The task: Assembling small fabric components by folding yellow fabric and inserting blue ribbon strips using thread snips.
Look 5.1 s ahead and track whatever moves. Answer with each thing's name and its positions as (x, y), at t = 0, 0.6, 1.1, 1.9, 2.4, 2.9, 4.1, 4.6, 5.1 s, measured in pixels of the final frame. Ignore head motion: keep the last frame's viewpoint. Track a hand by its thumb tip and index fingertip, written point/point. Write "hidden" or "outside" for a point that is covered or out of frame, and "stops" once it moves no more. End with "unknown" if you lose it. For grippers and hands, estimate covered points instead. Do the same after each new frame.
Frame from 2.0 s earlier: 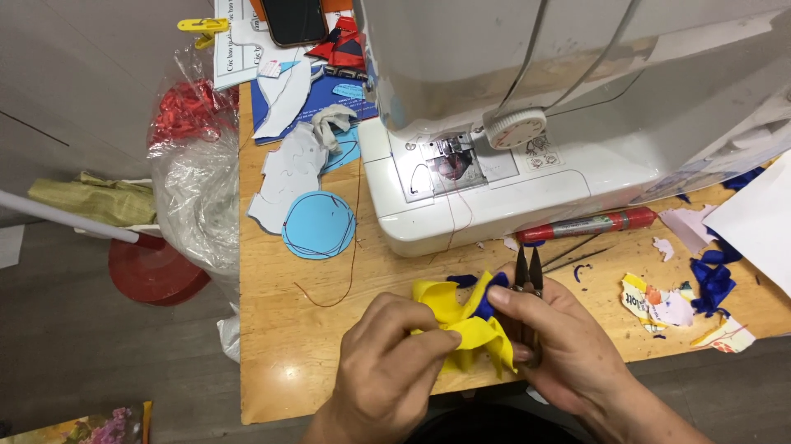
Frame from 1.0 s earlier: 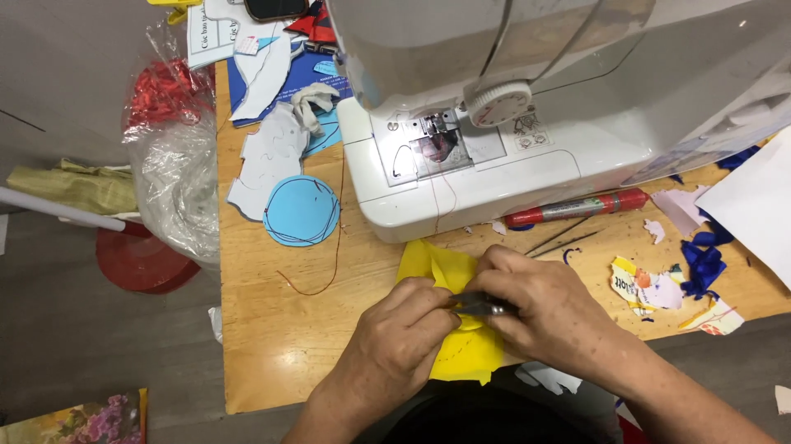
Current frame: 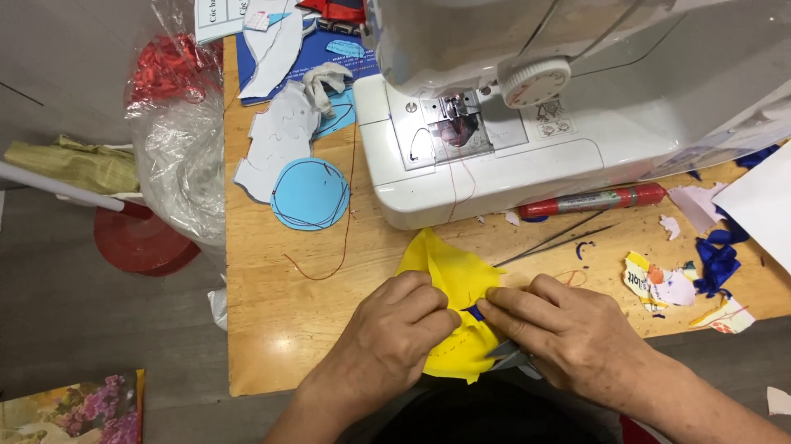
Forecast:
yellow fabric piece with blue ribbon tab: (457, 303) (461, 308) (473, 308) (472, 302) (473, 302) (475, 303) (466, 294) (517, 357) (507, 333)
black thread snips: (513, 354) (511, 358) (523, 307) (514, 324) (513, 324) (525, 329) (552, 361) (654, 320) (642, 307)
left hand: (444, 317)/(451, 323) (450, 318)/(450, 321) (453, 318)/(470, 310) (471, 329)/(483, 330) (473, 329)/(482, 331) (465, 324)/(478, 330) (492, 350)/(494, 348) (485, 324)/(478, 333) (501, 341)/(475, 277)
right hand: (511, 321)/(482, 303) (510, 335)/(485, 304) (527, 325)/(514, 281) (514, 329)/(507, 302) (515, 325)/(505, 303) (519, 339)/(508, 303) (521, 346)/(512, 312) (577, 339)/(593, 332) (555, 330)/(548, 290)

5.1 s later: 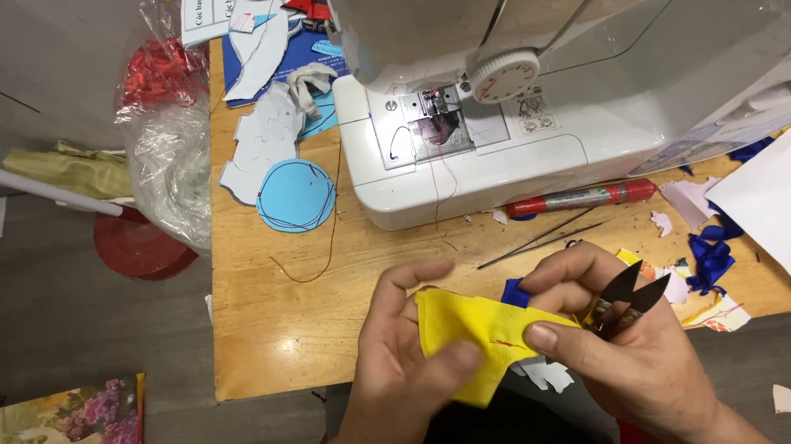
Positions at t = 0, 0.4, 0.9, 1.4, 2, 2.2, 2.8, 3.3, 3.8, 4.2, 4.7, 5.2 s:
yellow fabric piece with blue ribbon tab: (484, 333) (500, 331) (508, 327) (494, 318) (494, 336) (513, 325) (489, 347) (487, 338) (472, 328) (449, 326) (485, 341) (479, 338)
black thread snips: (622, 305) (623, 304) (617, 294) (605, 302) (614, 298) (588, 296) (648, 296) (612, 287) (591, 349) (536, 349) (540, 342) (565, 335)
left hand: (474, 341)/(452, 276) (498, 354)/(486, 318) (496, 340)/(514, 371) (507, 335)/(510, 336) (468, 340)/(469, 340) (491, 373)/(501, 377) (460, 358)/(467, 259) (482, 334)/(485, 308) (474, 331)/(453, 321) (474, 325)/(452, 307) (488, 343)/(490, 282) (475, 344)/(482, 333)
right hand: (535, 329)/(528, 288) (534, 325)/(530, 288) (530, 327)/(535, 294) (517, 327)/(528, 291) (520, 326)/(527, 289) (511, 328)/(515, 301) (548, 333)/(564, 295) (527, 304)/(542, 281) (519, 356)/(522, 295) (516, 326)/(506, 320) (514, 328)/(504, 317) (538, 334)/(531, 348)

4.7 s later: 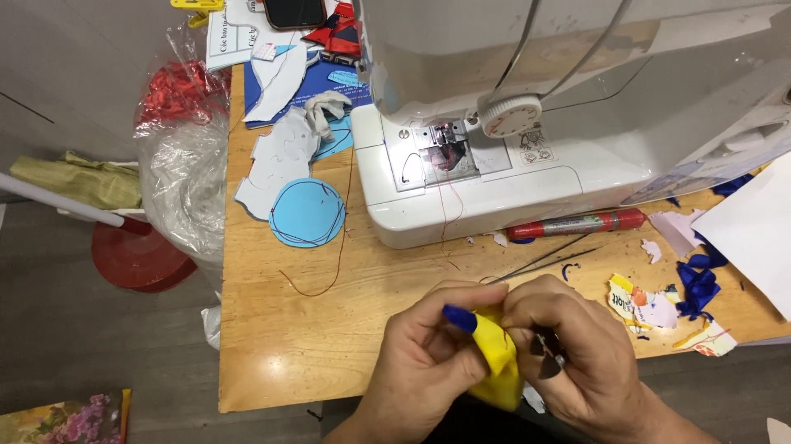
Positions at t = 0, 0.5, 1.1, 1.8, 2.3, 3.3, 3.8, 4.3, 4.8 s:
yellow fabric piece with blue ribbon tab: (494, 350) (489, 347) (396, 318) (488, 357) (493, 346) (508, 347) (487, 352) (476, 353) (484, 352)
black thread snips: (546, 352) (568, 346) (595, 347) (573, 331) (589, 303) (603, 300) (602, 303) (552, 396) (618, 359)
left hand: (497, 352)/(498, 295) (486, 352)/(492, 342) (411, 330)/(396, 309) (479, 351)/(472, 345) (474, 333)/(482, 346) (500, 366)/(491, 344) (460, 322)/(470, 340) (465, 314)/(476, 336) (464, 306)/(473, 330)
right hand: (522, 338)/(512, 329) (544, 345)/(538, 358) (547, 364)/(546, 373) (516, 340)/(508, 319) (524, 332)/(516, 289) (535, 336)/(533, 297) (540, 324)/(541, 294) (508, 348)/(500, 335) (557, 340)/(552, 346)

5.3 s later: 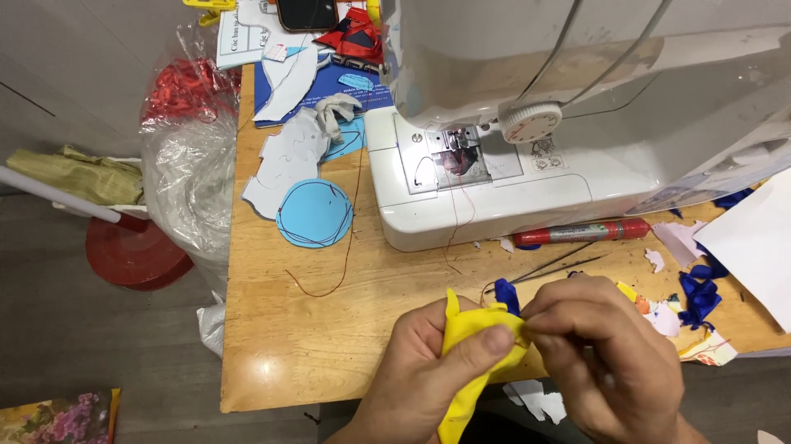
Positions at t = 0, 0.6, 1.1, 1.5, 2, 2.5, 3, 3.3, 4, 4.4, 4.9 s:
yellow fabric piece with blue ribbon tab: (480, 338) (478, 331) (458, 336) (461, 337) (484, 350) (500, 326) (511, 357) (503, 349) (513, 358) stops
black thread snips: (596, 368) (558, 415) (571, 411) (585, 311) (550, 295) (623, 389) (645, 414) (593, 410) (575, 412) (566, 412) (593, 408)
left hand: (502, 332)/(506, 332) (493, 327)/(499, 336) (437, 309)/(445, 314) (455, 311)/(466, 328) (467, 311)/(481, 319) (467, 366)/(485, 357) (500, 361)/(498, 379) (512, 365)/(510, 387) (488, 363)/(496, 377) (521, 369)/(509, 376) (495, 363)/(504, 372)
right hand: (544, 333)/(539, 327) (548, 396)/(521, 377) (554, 405)/(555, 400) (546, 347)/(512, 277) (519, 317)/(512, 322) (539, 366)/(539, 358) (550, 365)/(543, 355) (548, 363)/(534, 364) (579, 354)/(572, 352) (550, 372)/(535, 356) (555, 360)/(541, 350)

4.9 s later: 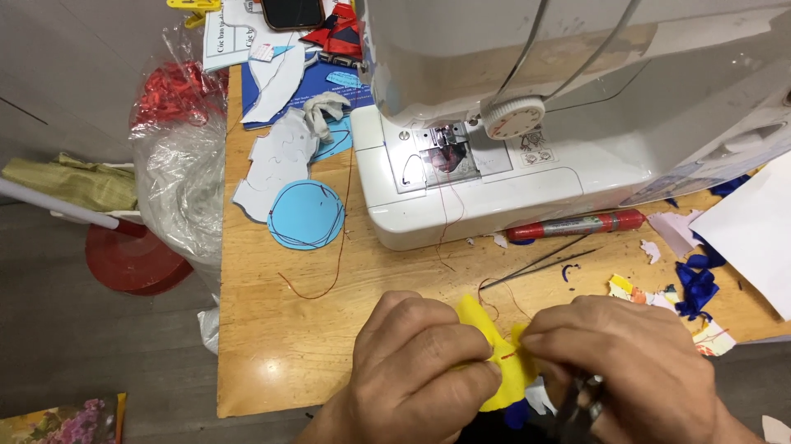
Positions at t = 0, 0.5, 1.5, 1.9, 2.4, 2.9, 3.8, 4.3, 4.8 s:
yellow fabric piece with blue ribbon tab: (504, 355) (495, 372) (499, 355) (492, 368) (497, 361) (462, 327) (474, 344) (492, 308) (488, 324)
black thread snips: (581, 405) (535, 412) (619, 379) (554, 398) (557, 371) (611, 359) (580, 294) (558, 307) (544, 295)
left hand: (478, 364)/(489, 372) (485, 370)/(490, 363) (503, 357)/(488, 348) (476, 350)/(495, 339) (481, 339)/(489, 332) (472, 323)/(456, 304) (453, 317)/(474, 315) (507, 357)/(480, 330) (464, 328)/(473, 324)
right hand: (542, 357)/(529, 347) (548, 375)/(526, 353) (565, 343)/(544, 322) (527, 359)/(517, 341) (522, 349)/(521, 352) (559, 358)/(540, 357) (541, 311)/(520, 308) (511, 335)/(495, 314) (516, 324)/(505, 301)

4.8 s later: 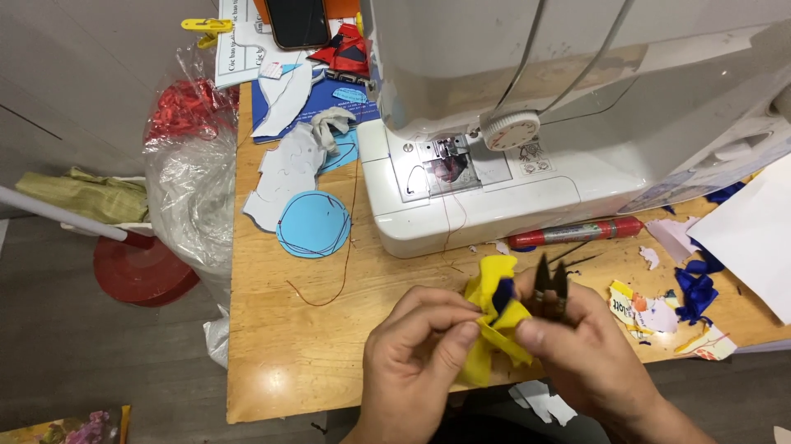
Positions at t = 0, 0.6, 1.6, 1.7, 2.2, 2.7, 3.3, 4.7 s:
yellow fabric piece with blue ribbon tab: (494, 323) (492, 351) (504, 357) (501, 354) (476, 332) (465, 321) (463, 320) (468, 326)
black thread snips: (549, 296) (534, 293) (543, 295) (542, 293) (637, 314) (525, 367) (522, 364) (514, 362)
left hand: (472, 325)/(480, 322) (456, 318)/(471, 324) (492, 334)/(488, 345) (489, 330)/(486, 343) (476, 317)/(471, 331) (473, 325)/(474, 330) (475, 329)/(470, 335) (477, 334)/(473, 342)
right hand: (522, 324)/(510, 302) (501, 316)/(487, 322) (514, 323)/(505, 331) (515, 324)/(499, 326) (621, 325)/(585, 254) (530, 401)/(491, 322) (535, 386)/(490, 319) (532, 360)/(486, 319)

